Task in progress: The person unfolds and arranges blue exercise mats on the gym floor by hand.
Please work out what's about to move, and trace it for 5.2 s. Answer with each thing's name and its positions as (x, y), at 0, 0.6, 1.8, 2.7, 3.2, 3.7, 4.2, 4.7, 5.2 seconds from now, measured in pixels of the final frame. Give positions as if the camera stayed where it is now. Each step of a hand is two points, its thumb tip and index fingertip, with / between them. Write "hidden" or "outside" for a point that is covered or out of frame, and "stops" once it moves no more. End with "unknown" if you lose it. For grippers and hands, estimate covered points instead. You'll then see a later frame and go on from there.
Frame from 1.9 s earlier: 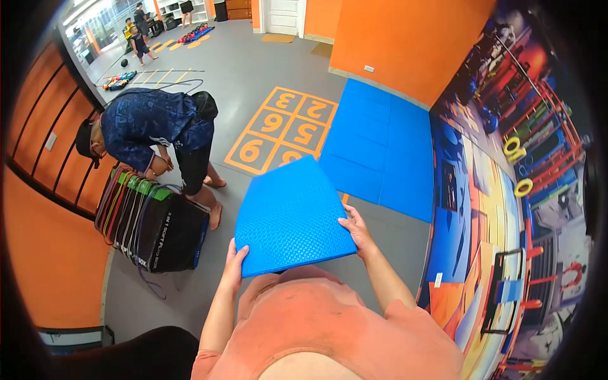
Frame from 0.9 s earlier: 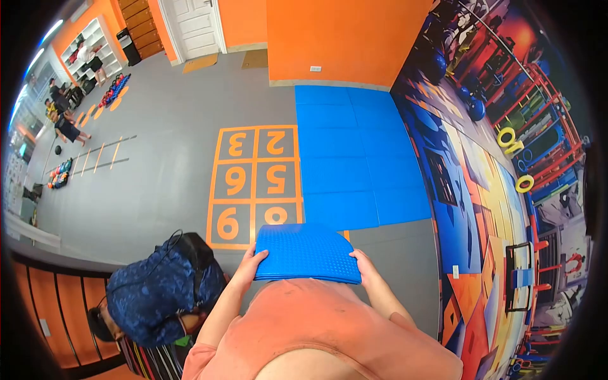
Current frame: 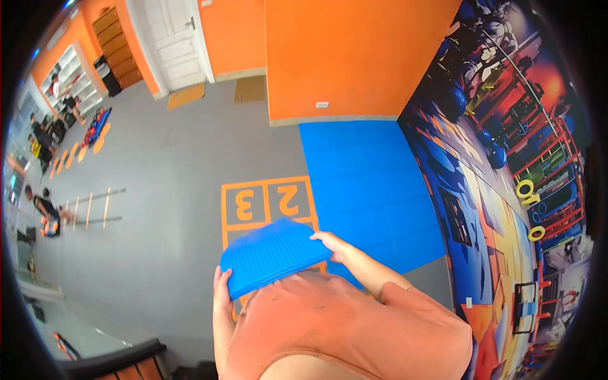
blue folding exercise mat: (271, 255) (282, 161) (285, 90) (257, 144) (268, 132) (247, 111) (257, 133) (254, 132) (204, 72)
left hand: (228, 270)/(228, 261) (252, 152)/(256, 152) (271, 75)/(276, 79) (252, 116)/(260, 123) (268, 73)/(274, 80) (252, 44)/(258, 48) (247, 145)/(253, 146) (225, 129)/(226, 134) (197, 106)/(199, 123)
right hand: (310, 236)/(305, 237) (328, 178)/(320, 176) (285, 112)/(285, 114) (243, 146)/(250, 147) (227, 192)/(239, 203) (228, 240)/(238, 248) (248, 155)/(257, 161) (255, 150)/(269, 158) (202, 65)/(217, 65)

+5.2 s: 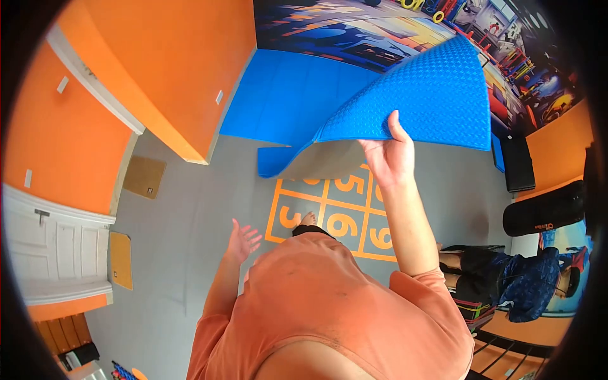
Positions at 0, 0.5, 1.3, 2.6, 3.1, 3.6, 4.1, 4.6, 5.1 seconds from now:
blue folding exercise mat: (333, 133) (338, 185) (348, 229) (317, 175) (312, 166) (318, 189) (306, 200) stops
left hand: (234, 219)/(250, 226) (225, 237)/(232, 233) (249, 239)/(246, 238) (234, 125)/(219, 113) (256, 238)/(249, 234) (279, 187)/(274, 179) (291, 201)/(276, 186) stops
right hand: (398, 110)/(378, 99) (495, 181)/(482, 167) (473, 221)/(467, 218) (450, 169)/(444, 166) (387, 178)/(381, 179) (394, 215)/(397, 219) (349, 212)/(367, 208) stops

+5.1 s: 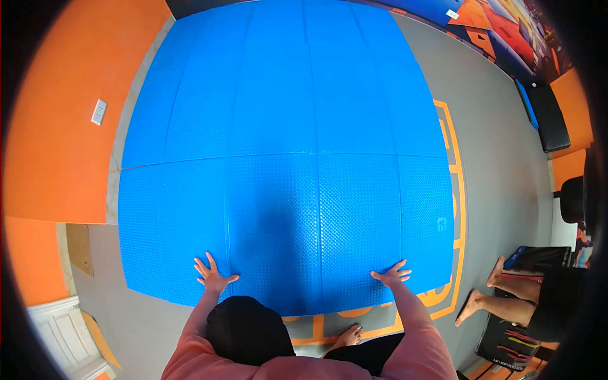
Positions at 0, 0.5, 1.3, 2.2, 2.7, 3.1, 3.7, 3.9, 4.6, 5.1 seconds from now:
blue folding exercise mat: (285, 233) (385, 205) stops
left hand: (239, 280)/(206, 253) (266, 354)/(265, 331) unknown
right hand: (370, 274)/(407, 262) (399, 360)/(403, 341) unknown

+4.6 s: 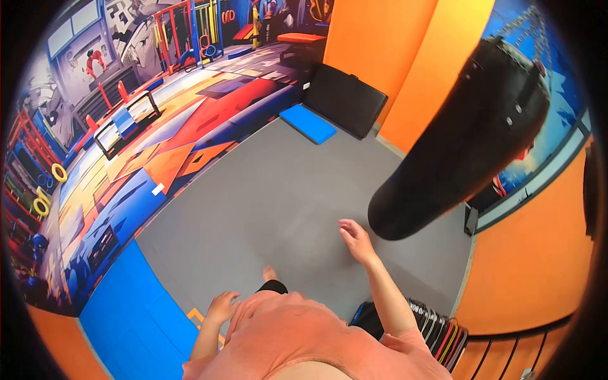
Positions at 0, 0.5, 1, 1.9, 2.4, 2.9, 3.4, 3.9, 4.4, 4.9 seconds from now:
left hand: (240, 303)/(238, 296) (250, 229)/(249, 228) (331, 111)/(332, 108) (294, 137)/(289, 142) (320, 96)/(318, 99) (343, 103)/(340, 107) (371, 80)/(371, 83) (358, 57)/(357, 57) (354, 41)/(352, 41) (355, 46)/(354, 47)
right hand: (343, 230)/(343, 222) (379, 157)/(378, 153) (371, 120)/(372, 118) (340, 64)/(335, 67) (361, 60)/(358, 60) (378, 64)/(377, 62) (379, 61)/(378, 60) (379, 40)/(373, 40) (384, 36)/(383, 35) (373, 44)/(369, 47)

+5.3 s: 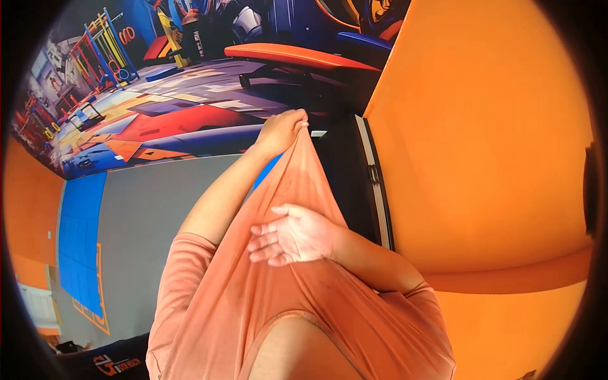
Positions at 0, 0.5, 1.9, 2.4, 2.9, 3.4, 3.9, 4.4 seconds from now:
left hand: (305, 122)/(301, 121) (316, 136)/(312, 134) (271, 245)/(267, 239) (269, 264)/(262, 263) (254, 258)/(247, 255) (234, 247)/(230, 247) (244, 221)/(241, 222) (265, 216)/(260, 219)
right hand: (273, 209)/(252, 231) (309, 180)/(295, 186) (339, 231)/(339, 224) (324, 233)/(326, 226) (306, 234)/(310, 227) (282, 237)/(290, 232) (271, 237)/(275, 232) (274, 234)/(277, 230)

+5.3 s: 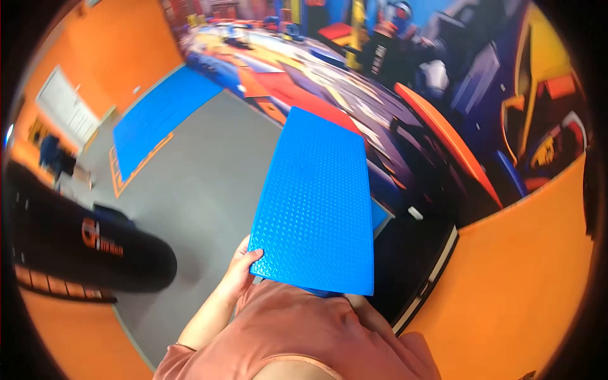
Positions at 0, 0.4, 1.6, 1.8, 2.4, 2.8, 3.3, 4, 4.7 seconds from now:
blue folding exercise mat: (313, 204) (252, 222) (253, 281) (264, 264) (248, 195) (236, 172) (219, 144) (189, 108) (161, 98)
left hand: (263, 250)/(267, 236) (180, 282)/(190, 272) (194, 331)/(201, 329) (207, 324)/(212, 322) (199, 265)/(203, 266) (182, 231)/(185, 233) (159, 182)/(160, 186) (173, 142)/(176, 147) (143, 143)/(149, 145)
right hand: (346, 277)/(349, 277) (323, 285)/(325, 291) (301, 236)/(305, 235) (299, 213)/(306, 211) (280, 133)/(282, 133) (258, 113)/(261, 113) (226, 96)/(229, 94) (180, 68)/(181, 67) (146, 60)/(149, 59)

